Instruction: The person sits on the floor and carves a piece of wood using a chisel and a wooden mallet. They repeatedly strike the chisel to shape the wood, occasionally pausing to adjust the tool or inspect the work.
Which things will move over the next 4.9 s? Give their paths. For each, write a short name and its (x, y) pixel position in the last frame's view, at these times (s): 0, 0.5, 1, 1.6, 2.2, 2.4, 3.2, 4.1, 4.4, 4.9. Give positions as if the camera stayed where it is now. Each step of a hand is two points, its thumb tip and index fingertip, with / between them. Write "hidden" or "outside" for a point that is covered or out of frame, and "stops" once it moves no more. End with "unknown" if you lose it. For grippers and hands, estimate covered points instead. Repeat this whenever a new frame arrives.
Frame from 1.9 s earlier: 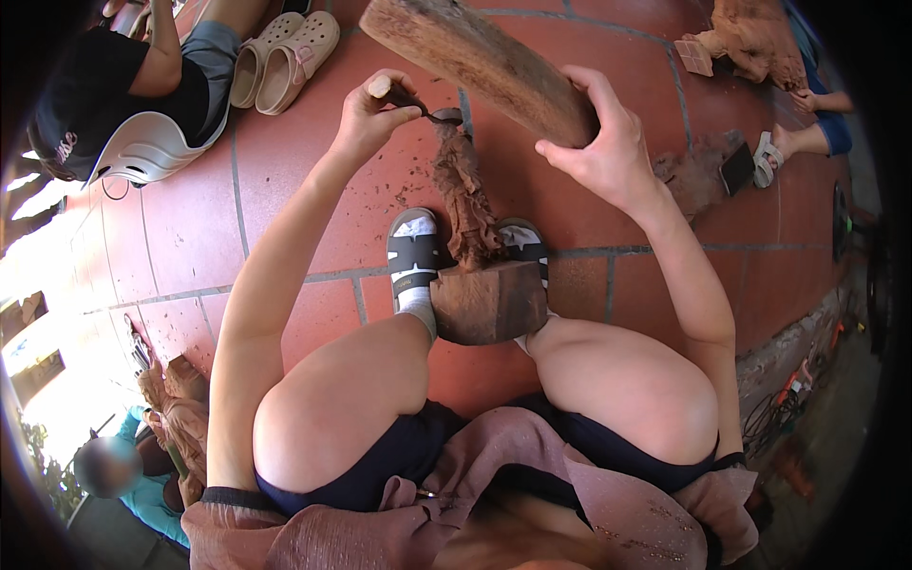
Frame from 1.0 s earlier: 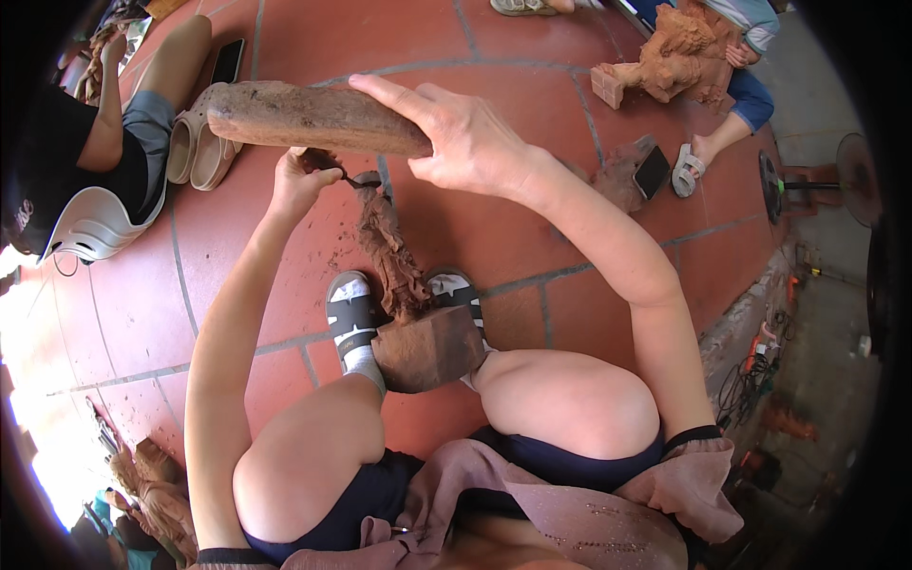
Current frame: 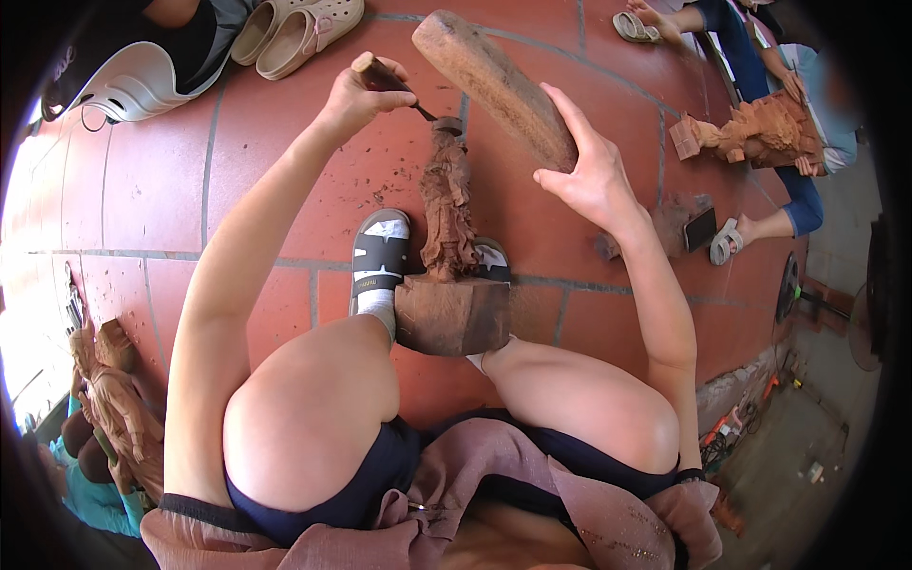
wooden mallet stick: (502, 91) (472, 70) (482, 93) (526, 212) (518, 234) (524, 254) stops
wood-handled chisel: (392, 85) (412, 88) (397, 110) (388, 100) (378, 90) (421, 87) (480, 84) (478, 71) (470, 88) (473, 93)
left hand: (411, 99)/(403, 80) (426, 108)/(417, 89) (411, 115)/(410, 94) (384, 96)/(382, 87) (388, 88)/(379, 79) (435, 97)/(421, 79) (491, 100)/(482, 64) (493, 81)/(491, 38) (478, 102)/(478, 59) (480, 110)/(473, 80)
right hand: (548, 167)/(549, 85) (533, 145)/(529, 59) (517, 130)/(478, 64) (522, 255)/(546, 218) (519, 269)/(534, 239) (537, 186)/(537, 164) (461, 131)/(462, 126) (460, 116)/(465, 112) (451, 130)/(455, 123) (451, 134)/(454, 129)

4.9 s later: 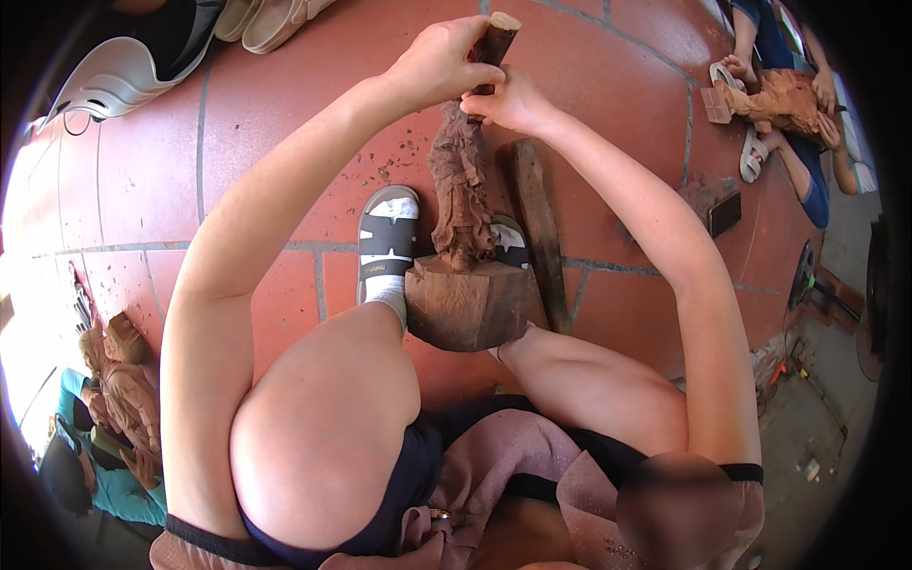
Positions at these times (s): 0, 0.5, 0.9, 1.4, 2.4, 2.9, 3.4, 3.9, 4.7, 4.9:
wooden mallet stick: (540, 231) (540, 231) (540, 231) (540, 231) (540, 231) (540, 231) (542, 225) (573, 192) (622, 116) (605, 129)
wood-handled chisel: (487, 60) (492, 60) (485, 86) (467, 103) (414, 88) (378, 49) (413, 71) (437, 71) (491, 74) (480, 82)
left hand: (497, 79)/(488, 45) (508, 80)/(496, 40) (493, 108)/(498, 61) (465, 129)/(470, 100) (443, 101)/(424, 87) (394, 49)/(385, 34) (424, 86)/(423, 58) (447, 89)/(451, 66) (482, 93)/(492, 68) (471, 97)/(485, 72)
right hand: (463, 104)/(466, 98) (472, 108)/(476, 102) (458, 137)/(462, 125) (451, 146)/(461, 132) (455, 166)/(451, 138) (551, 251)/(571, 228) (537, 255)/(555, 228) (543, 230)/(545, 214) (626, 187)/(649, 130) (616, 195)/(634, 139)

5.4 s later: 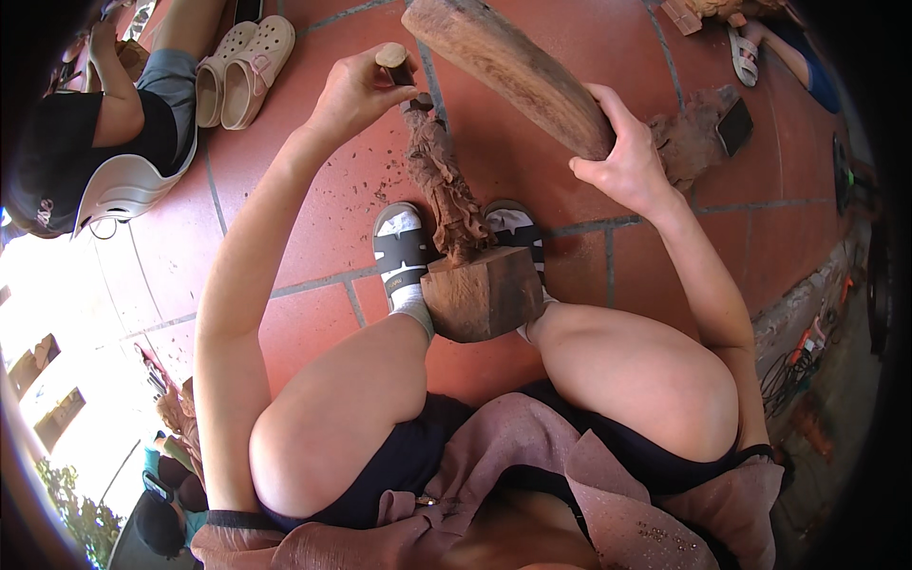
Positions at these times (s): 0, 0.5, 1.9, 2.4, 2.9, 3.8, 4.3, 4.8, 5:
wooden mallet stick: (513, 74) (540, 69) (500, 63) (490, 62) (480, 41) (420, 50) (423, 52) (446, 45) (439, 50)
left hand: (413, 91)/(411, 67) (412, 83)/(407, 57) (419, 90)/(417, 58) (415, 86)/(415, 59) (409, 84)/(406, 56) (396, 90)/(390, 64) (400, 88)/(392, 66) (408, 86)/(401, 60) (409, 90)/(403, 63)
right hand: (580, 153)/(579, 90) (577, 144)/(585, 88) (589, 120)/(560, 39) (586, 115)/(552, 34) (570, 95)/(538, 6) (541, 101)/(500, 4) (545, 108)/(506, 10) (562, 91)/(516, 6) (573, 92)/(512, 14)

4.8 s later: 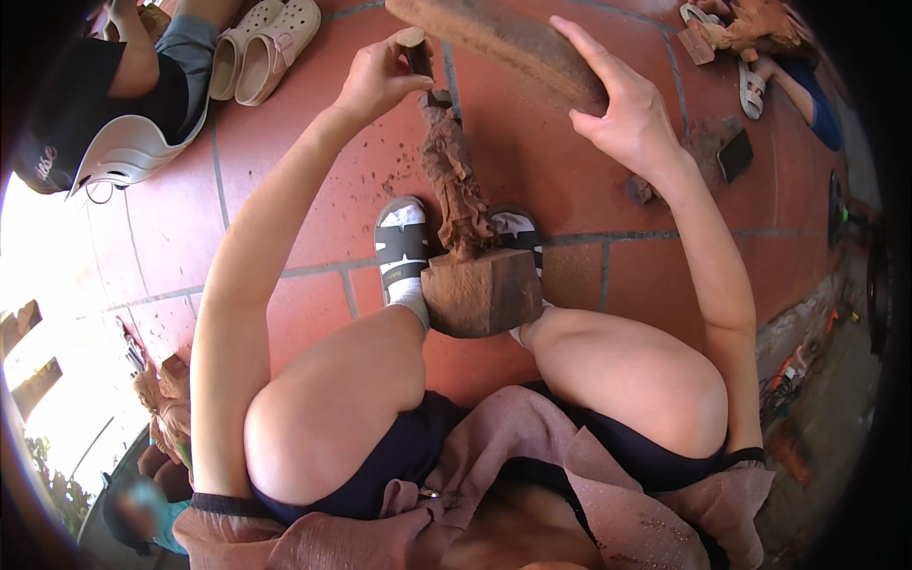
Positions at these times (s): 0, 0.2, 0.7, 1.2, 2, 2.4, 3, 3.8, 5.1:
wooden mallet stick: (506, 43) (495, 47) (480, 57) (489, 38) (455, 32) (514, 23) (464, 43) (515, 29) (460, 47)
wood-handled chisel: (419, 61) (424, 65) (394, 72) (405, 62) (406, 65) (398, 64) (431, 71) (428, 58) (402, 69)
left hand: (430, 83)/(426, 57) (430, 86)/(428, 60) (407, 84)/(403, 62) (415, 82)/(412, 56) (413, 82)/(411, 58) (413, 81)/(410, 51) (433, 89)/(433, 60) (432, 79)/(435, 52) (411, 82)/(407, 63)
right hand: (582, 103)/(554, 19) (592, 106)/(546, 26) (580, 117)/(540, 35) (564, 97)/outside (556, 88)/outside (557, 79)/outside (570, 97)/(524, 12) (565, 83)/outside (558, 101)/(507, 15)

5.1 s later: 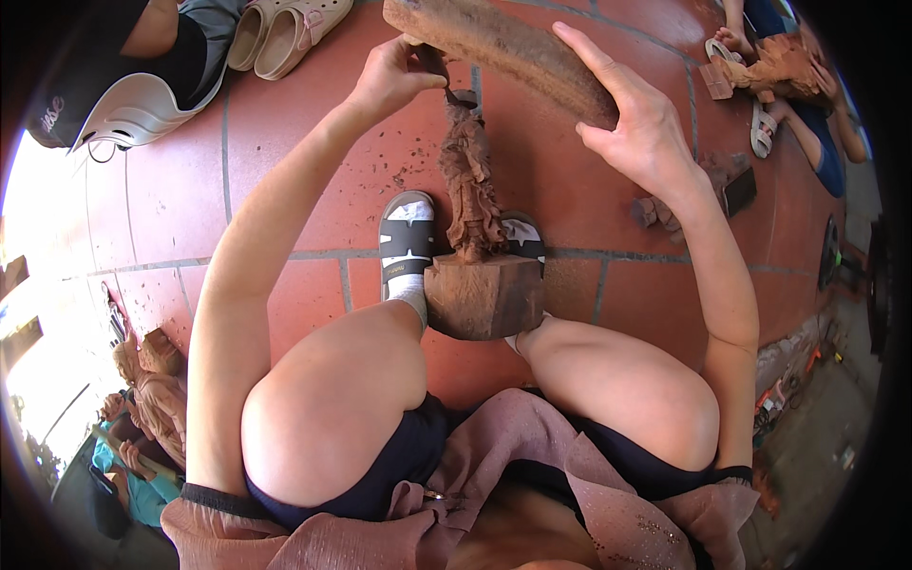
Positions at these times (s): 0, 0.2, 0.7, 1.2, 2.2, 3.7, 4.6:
wooden mallet stick: (506, 51) (520, 41) (497, 39) (485, 58) (409, 25) (482, 38) (510, 69)
wood-handled chisel: (433, 63) (435, 66) (435, 65) (416, 75) (413, 70) (431, 73) (424, 75)
right hand: (590, 119)/(559, 29) (589, 109)/(571, 10) (589, 104)/(548, 15) (588, 123)/(542, 39) (539, 61)/outside (579, 101)/outside (596, 138)/(590, 67)

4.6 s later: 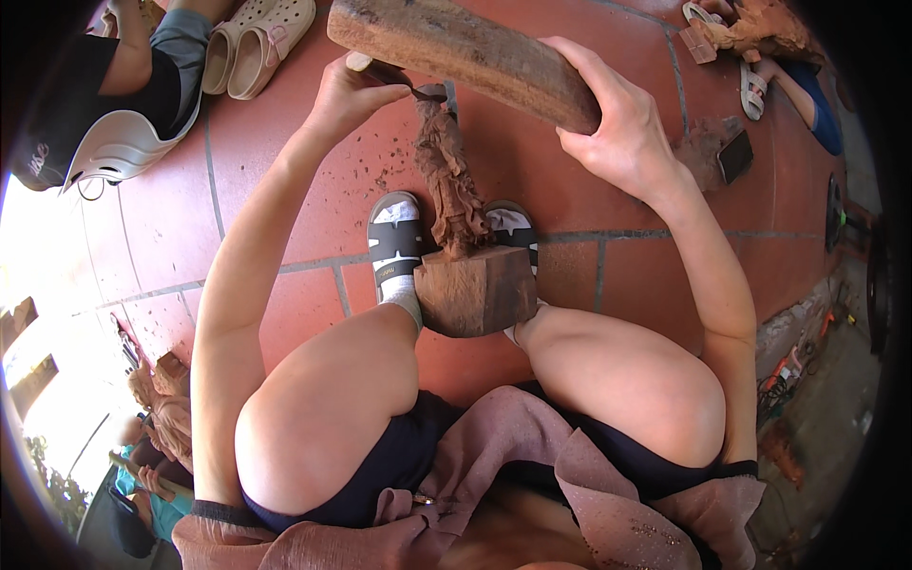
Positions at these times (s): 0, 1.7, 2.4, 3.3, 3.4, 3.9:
wooden mallet stick: (467, 57) (420, 20) (474, 52) (550, 68) (547, 65) (528, 61)
wood-handled chisel: (389, 76) (390, 66) (351, 60) (420, 60) (420, 61) (448, 69)
left hand: (406, 87)/(403, 69) (406, 87)/(405, 62) (376, 74)/(369, 58) (434, 78)/(434, 54) (434, 80)/(434, 54) (445, 85)/(453, 60)
right hand: (569, 116)/(549, 42) (534, 57)/outside (565, 111)/(530, 18) (587, 135)/(609, 63) (585, 135)/(607, 63) (585, 137)/(601, 71)

